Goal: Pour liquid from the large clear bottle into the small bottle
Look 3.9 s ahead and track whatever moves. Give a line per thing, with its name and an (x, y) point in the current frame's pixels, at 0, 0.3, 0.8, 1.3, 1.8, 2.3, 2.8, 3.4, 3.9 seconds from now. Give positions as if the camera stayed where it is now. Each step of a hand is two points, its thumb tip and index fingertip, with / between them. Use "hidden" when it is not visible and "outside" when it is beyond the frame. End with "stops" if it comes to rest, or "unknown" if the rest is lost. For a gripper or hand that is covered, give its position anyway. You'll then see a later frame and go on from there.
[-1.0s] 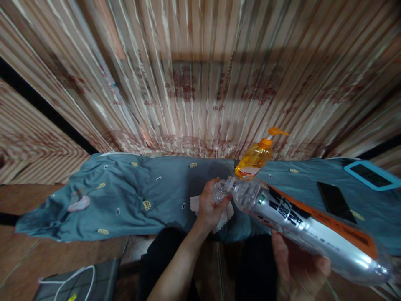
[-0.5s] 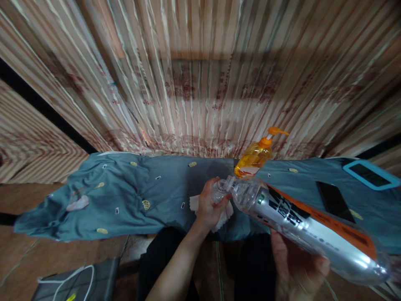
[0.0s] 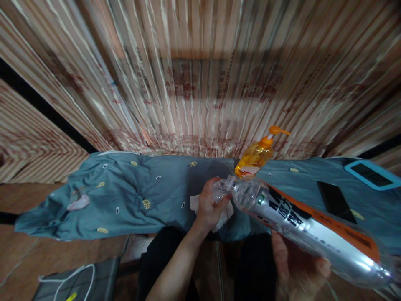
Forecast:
right hand: (324, 254)/(316, 215) (322, 253)/(316, 217) (321, 253)/(313, 217) (320, 252)/(312, 216) (318, 253)/(310, 218) (320, 253)/(311, 217) (321, 256)/(310, 218) stops

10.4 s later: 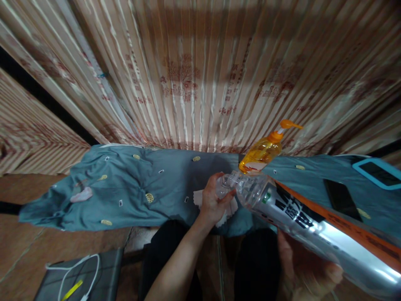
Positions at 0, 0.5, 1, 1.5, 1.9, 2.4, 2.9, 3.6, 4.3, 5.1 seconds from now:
large clear bottle with silver and orange label: (322, 232) (322, 231) (320, 233) (321, 239) (325, 245) (323, 239) (324, 241) (328, 243) (330, 247) (330, 247)
right hand: (335, 257)/(321, 220) (336, 262)/(323, 221) (337, 262)/(322, 219) (341, 274)/(326, 221) outside/(329, 222) (347, 282)/(325, 230) (346, 275)/(328, 232) (343, 276)/(329, 232) (340, 277)/(329, 233) (340, 279)/(324, 234)

